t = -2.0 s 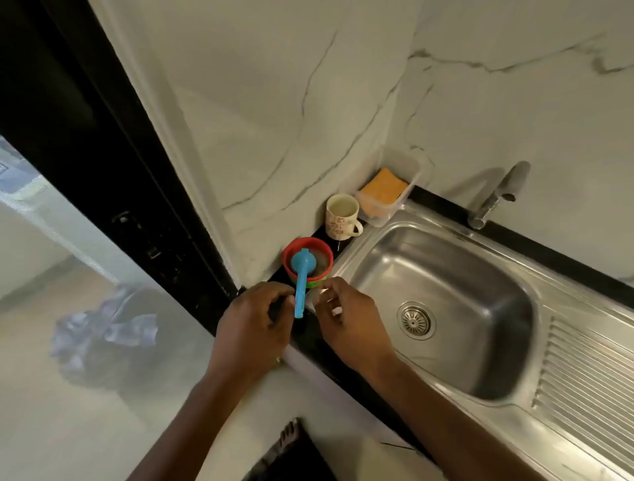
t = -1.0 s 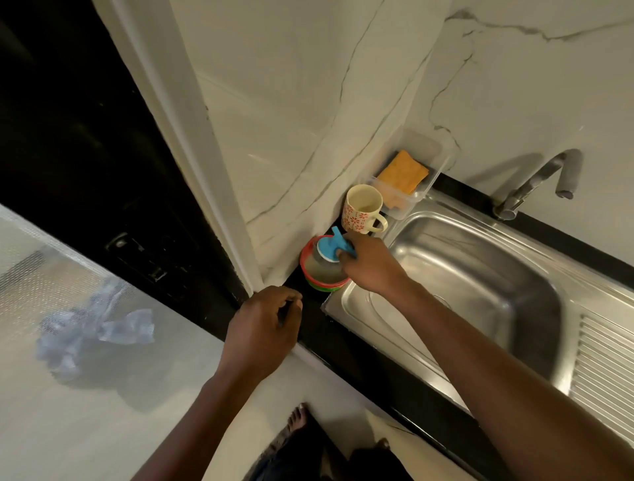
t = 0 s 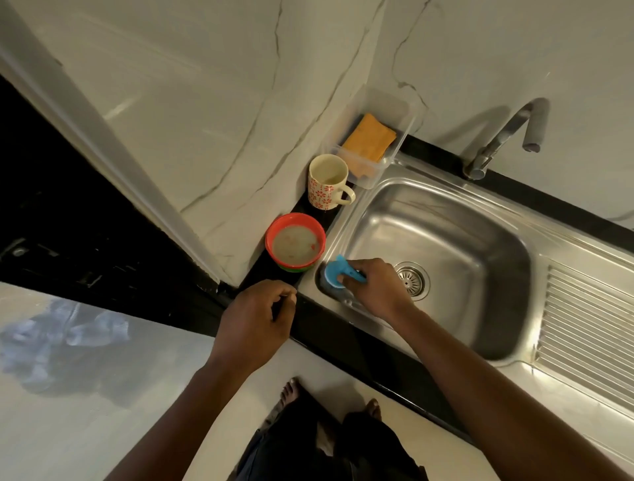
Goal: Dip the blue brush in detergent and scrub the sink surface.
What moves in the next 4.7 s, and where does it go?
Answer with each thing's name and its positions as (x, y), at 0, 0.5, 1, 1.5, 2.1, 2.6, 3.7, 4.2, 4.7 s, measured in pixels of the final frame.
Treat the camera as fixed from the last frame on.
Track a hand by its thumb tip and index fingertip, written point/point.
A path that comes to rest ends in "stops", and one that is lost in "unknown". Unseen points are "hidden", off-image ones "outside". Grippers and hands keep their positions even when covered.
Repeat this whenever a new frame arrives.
blue dish brush: (340, 271) (341, 279) (387, 308) (395, 311) (432, 332) (434, 336) (482, 358) (503, 370) (517, 377)
left hand: (291, 297)/(297, 291) (310, 299)/(314, 295) (341, 308)/(345, 302) (328, 308)/(332, 306) (350, 312)/(354, 309) (390, 324)/(392, 322) (438, 339)/(438, 335) (433, 338)/(435, 330) (469, 353)/(471, 349)
right hand: (340, 276)/(338, 267) (341, 284)/(341, 276) (387, 313)/(389, 312) (396, 316)/(394, 308) (432, 340)/(433, 341) (433, 345)/(430, 338) (478, 365)/(473, 355) (502, 379)/(495, 363) (518, 385)/(517, 358)

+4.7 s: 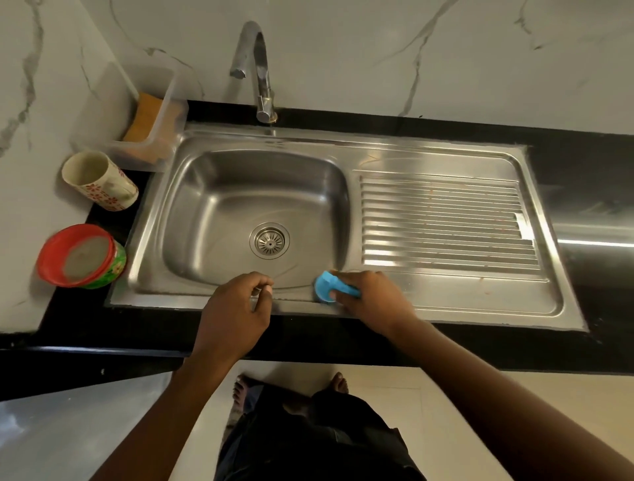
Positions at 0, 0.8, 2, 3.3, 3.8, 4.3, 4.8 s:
blue dish brush: (331, 286) (380, 264) (404, 273) (452, 293) (470, 294) (468, 286) (495, 273)
left hand: (267, 287)/(272, 282) (278, 286)/(284, 283) (334, 292)/(338, 289) (373, 282)/(377, 280) (386, 284)/(391, 282) (397, 283)/(401, 282) (405, 282)/(410, 281)
right hand: (335, 292)/(337, 269) (381, 270)/(385, 249) (407, 280)/(410, 259) (456, 302)/(460, 278) (474, 303)/(479, 280) (471, 294)/(478, 275) (497, 279)/(504, 262)

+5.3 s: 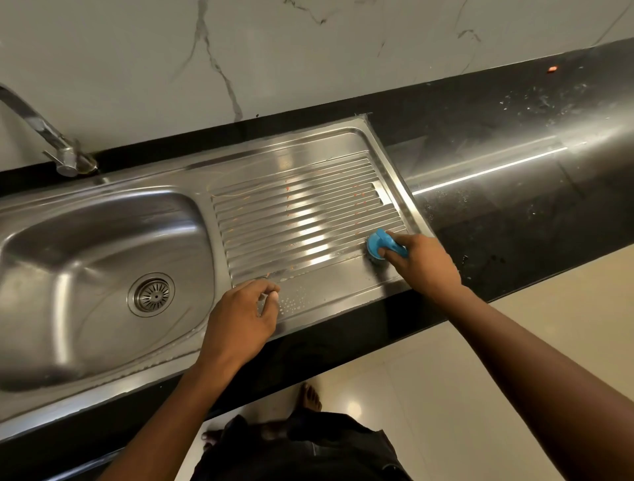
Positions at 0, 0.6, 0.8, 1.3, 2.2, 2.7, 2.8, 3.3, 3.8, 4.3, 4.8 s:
blue dish brush: (382, 244) (400, 241) (377, 253) (390, 239) (396, 262) (251, 276) (274, 268) (249, 272) (328, 245) (288, 263) (405, 222)
left hand: (274, 293)/(279, 289) (277, 291)/(282, 288) (276, 292)/(281, 287) (268, 291)/(275, 287) (258, 304)/(266, 301) (202, 315)/(210, 311) (196, 315)/(204, 313) (183, 305)/(192, 302) (193, 300)/(200, 301) (231, 292)/(238, 289) (256, 286)/(263, 284)
right hand: (384, 249)/(389, 229) (401, 244)/(409, 226) (380, 260)/(383, 239) (392, 245)/(398, 227) (398, 272)/(405, 252) (255, 281)/(256, 253) (276, 275)/(280, 248) (246, 279)/(258, 252) (325, 251)/(334, 239) (289, 269)/(298, 246) (404, 226)/(416, 217)

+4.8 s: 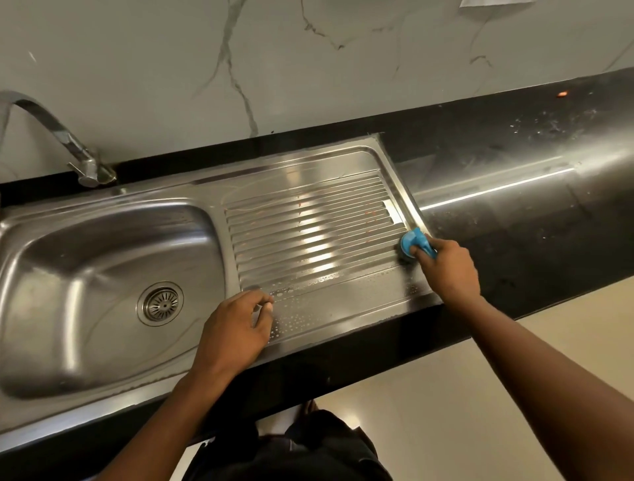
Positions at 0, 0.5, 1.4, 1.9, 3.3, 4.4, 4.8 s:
blue dish brush: (416, 243) (351, 266) (316, 265) (322, 256) (250, 296) (137, 294) outside
left hand: (269, 303)/(275, 301) (280, 300)/(287, 297) (263, 307)/(271, 303) (239, 313)/(245, 310) (178, 334)/(187, 329) (68, 353)/(76, 344) outside
right hand: (415, 247)/(427, 238) (353, 270)/(359, 250) (318, 270)/(323, 247) (324, 262)/(331, 243) (252, 303)/(255, 276) (142, 296)/(157, 312) outside

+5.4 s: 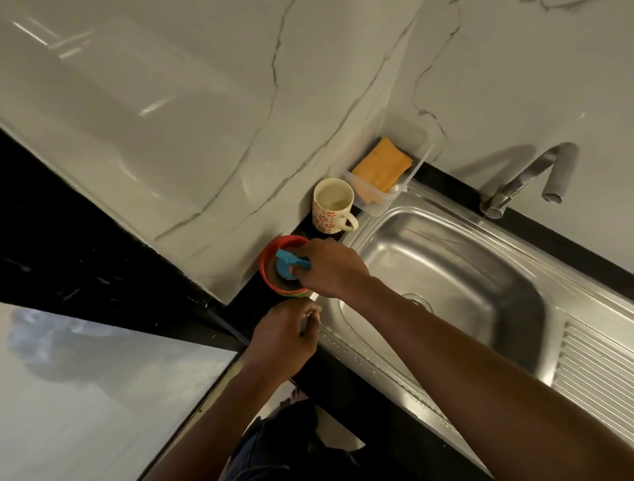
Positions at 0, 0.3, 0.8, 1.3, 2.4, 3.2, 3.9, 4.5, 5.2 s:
blue dish brush: (289, 263) (296, 256) (513, 303) outside (604, 419) outside outside outside outside
left hand: (317, 315)/(321, 313) (333, 318)/(337, 316) (440, 345)/(443, 341) (546, 394)/(540, 395) (556, 416)/(553, 418) (579, 443)/(576, 445) (598, 447)/(599, 448) (612, 459)/(617, 461) (633, 470)/outside
right hand: (292, 263)/(292, 249) (301, 258)/(299, 254) (525, 309)/(512, 300) outside (609, 428)/(618, 406) outside outside outside outside

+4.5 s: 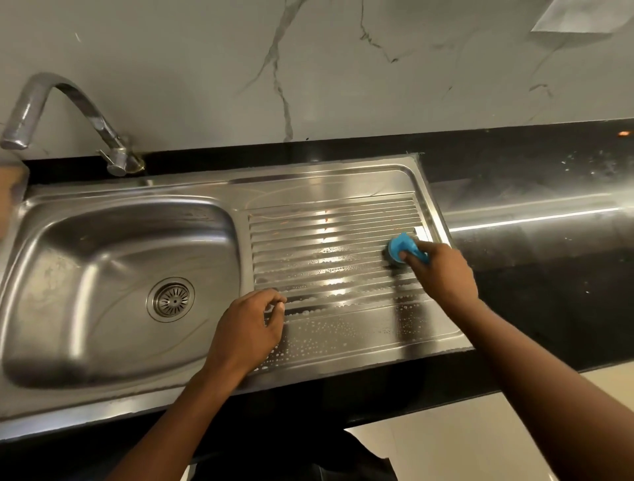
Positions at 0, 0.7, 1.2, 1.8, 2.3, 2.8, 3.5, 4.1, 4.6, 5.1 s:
blue dish brush: (404, 248) (413, 249) (358, 245) (423, 218) (439, 250) (374, 225) (372, 220) (402, 225) (280, 236) (342, 223)
left hand: (280, 304)/(286, 302) (295, 300)/(301, 297) (289, 297)/(297, 297) (287, 294)/(293, 293) (295, 295)/(301, 294) (281, 301)/(288, 297) (264, 300)/(271, 299) (263, 300)/(269, 298) (246, 299)/(254, 296) (218, 298)/(227, 299)
right hand: (405, 252)/(414, 239) (415, 254)/(425, 241) (360, 251)/(366, 233) (422, 220)/(432, 214) (438, 256)/(451, 246) (377, 229)/(383, 220) (373, 224)/(377, 219) (403, 229)/(411, 221) (282, 242)/(292, 223) (343, 227)/(352, 217)

